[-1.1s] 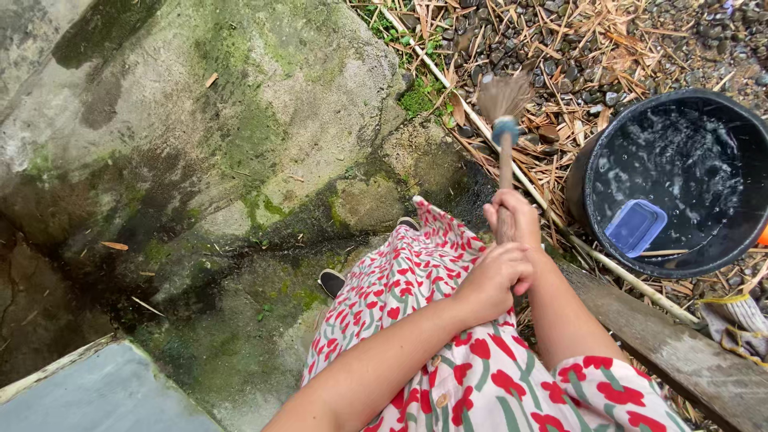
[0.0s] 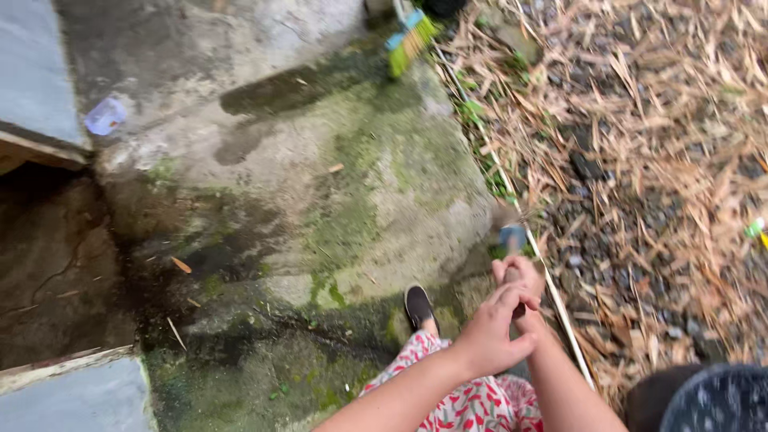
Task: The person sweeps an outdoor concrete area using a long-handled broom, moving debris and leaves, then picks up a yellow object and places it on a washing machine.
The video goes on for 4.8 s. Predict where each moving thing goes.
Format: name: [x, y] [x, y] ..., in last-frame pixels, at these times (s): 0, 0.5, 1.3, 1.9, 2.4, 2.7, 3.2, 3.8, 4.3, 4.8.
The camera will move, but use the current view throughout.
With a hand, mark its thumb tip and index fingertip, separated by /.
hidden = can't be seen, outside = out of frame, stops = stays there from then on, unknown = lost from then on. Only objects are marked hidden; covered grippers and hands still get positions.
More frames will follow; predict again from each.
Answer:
stick broom with blue collar: [512, 262] [384, 109] outside outside outside outside outside outside outside outside
long-handled broom with blue head and green bristles: [406, 24] [406, 24] [406, 24] outside outside outside outside outside outside outside
left hand: [528, 333]/[529, 306] [420, 109]/[417, 87] outside outside outside outside outside outside outside outside
right hand: [499, 261]/[505, 265] [400, 145]/[399, 135] [309, 2]/outside outside outside outside outside outside outside outside

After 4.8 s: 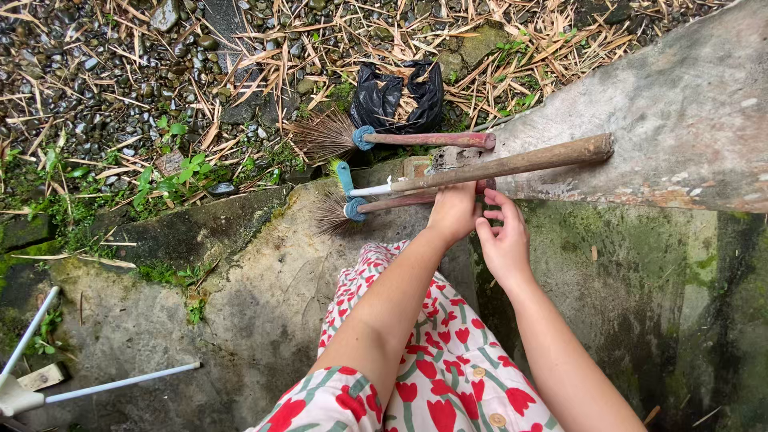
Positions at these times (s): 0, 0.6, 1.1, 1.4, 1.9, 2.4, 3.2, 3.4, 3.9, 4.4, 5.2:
left hand: [475, 208]/[477, 184] [412, 259]/[401, 241] outside outside outside outside outside outside outside outside outside
right hand: [479, 220]/[489, 192] [395, 239]/[392, 237] outside outside outside outside outside outside outside outside outside

